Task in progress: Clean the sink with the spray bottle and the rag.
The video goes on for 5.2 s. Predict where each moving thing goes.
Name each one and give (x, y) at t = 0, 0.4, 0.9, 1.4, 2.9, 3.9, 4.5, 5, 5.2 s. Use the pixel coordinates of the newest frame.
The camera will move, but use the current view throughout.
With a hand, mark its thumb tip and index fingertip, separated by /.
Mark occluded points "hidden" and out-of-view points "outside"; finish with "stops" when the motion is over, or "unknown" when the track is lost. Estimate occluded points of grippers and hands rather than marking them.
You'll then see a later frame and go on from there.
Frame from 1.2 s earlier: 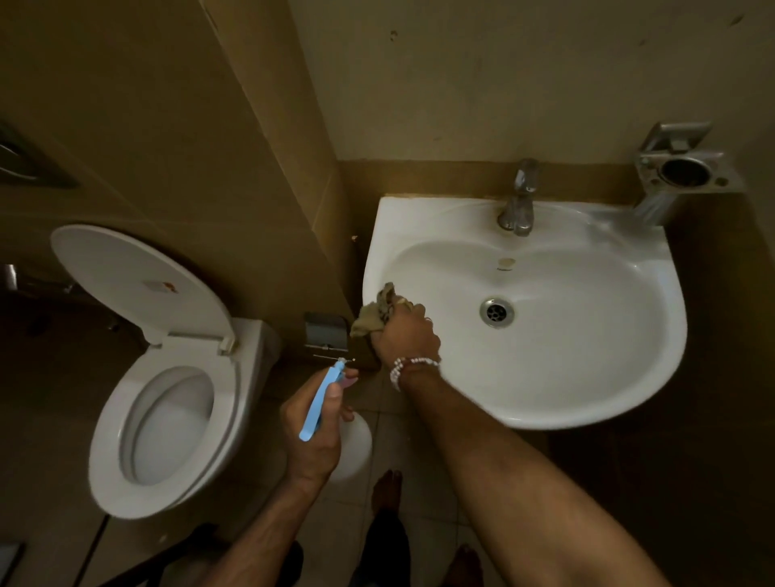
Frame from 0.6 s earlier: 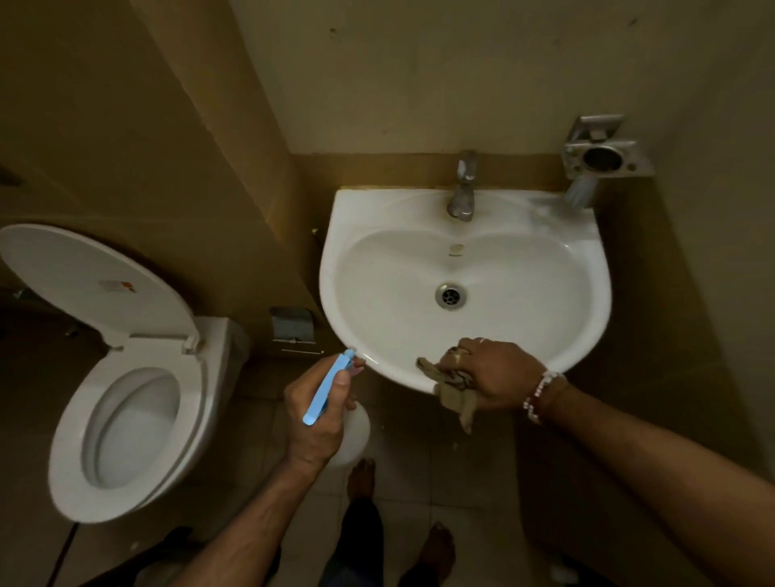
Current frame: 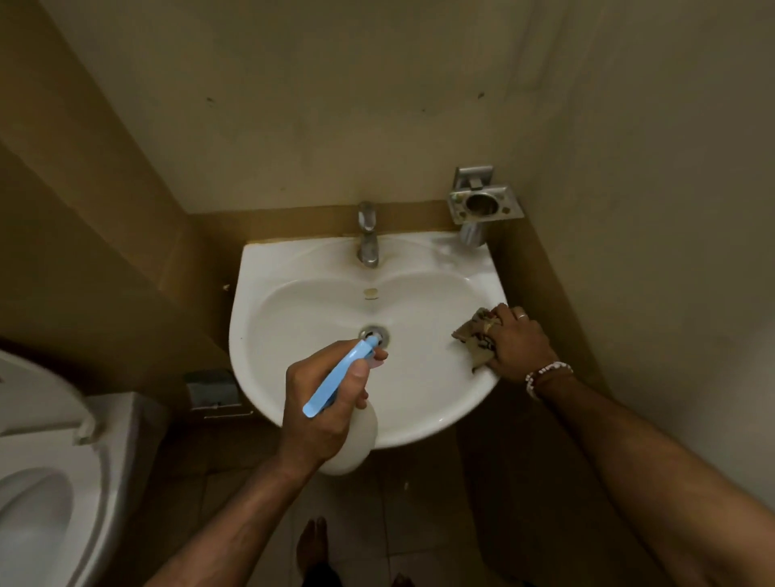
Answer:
white spray bottle with blue top: (346, 405) (376, 348) (328, 328) (233, 337) (173, 427) (181, 413) (207, 408) (202, 445) (219, 454)
olive-brown rag: (477, 338) (480, 279) (394, 253) (347, 276) (290, 372) (401, 339) (425, 329) (423, 399) (319, 409)
left hand: (356, 349)/(377, 349) (394, 303)/(408, 311) (342, 287)/(362, 303) (236, 295)/(263, 289) (164, 376)/(197, 367) (178, 373)/(204, 358) (203, 363)/(233, 355) (197, 390)/(226, 378) (215, 395)/(246, 384)
right hand: (479, 357)/(485, 332) (481, 299)/(487, 273) (390, 275)/(399, 267) (346, 299)/(353, 289) (289, 390)/(283, 364) (381, 346)/(398, 335) (421, 348)/(419, 319) (382, 397)/(407, 389) (299, 420)/(321, 407)

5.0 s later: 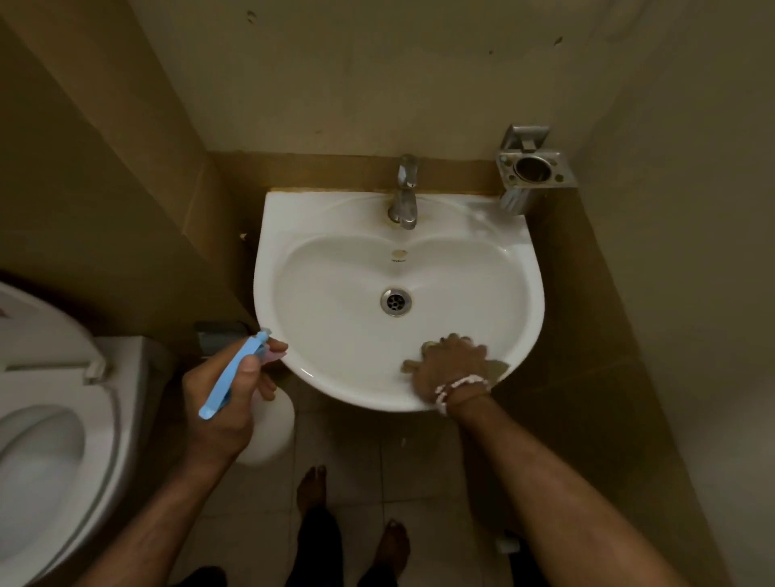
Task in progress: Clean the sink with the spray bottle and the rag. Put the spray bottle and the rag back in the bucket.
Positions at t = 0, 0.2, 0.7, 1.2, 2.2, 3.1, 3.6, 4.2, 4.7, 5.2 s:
white spray bottle with blue top: (251, 399) (272, 410) (323, 384) (341, 311) (316, 293) outside outside outside outside outside
olive-brown rag: (451, 366) (348, 368) (500, 329) (503, 240) (420, 280) (226, 309) outside outside outside outside
left hand: (246, 344)/(272, 333) (267, 350)/(298, 340) (322, 323)/(347, 314) (341, 261)/(368, 251) (335, 247)/(324, 225) outside unknown
right hand: (410, 361)/(433, 355) (329, 378)/(349, 366) (499, 353)/(511, 328) (493, 267)/(501, 256) (408, 296)/(412, 258) (224, 345)/(200, 286) outside outside outside outside

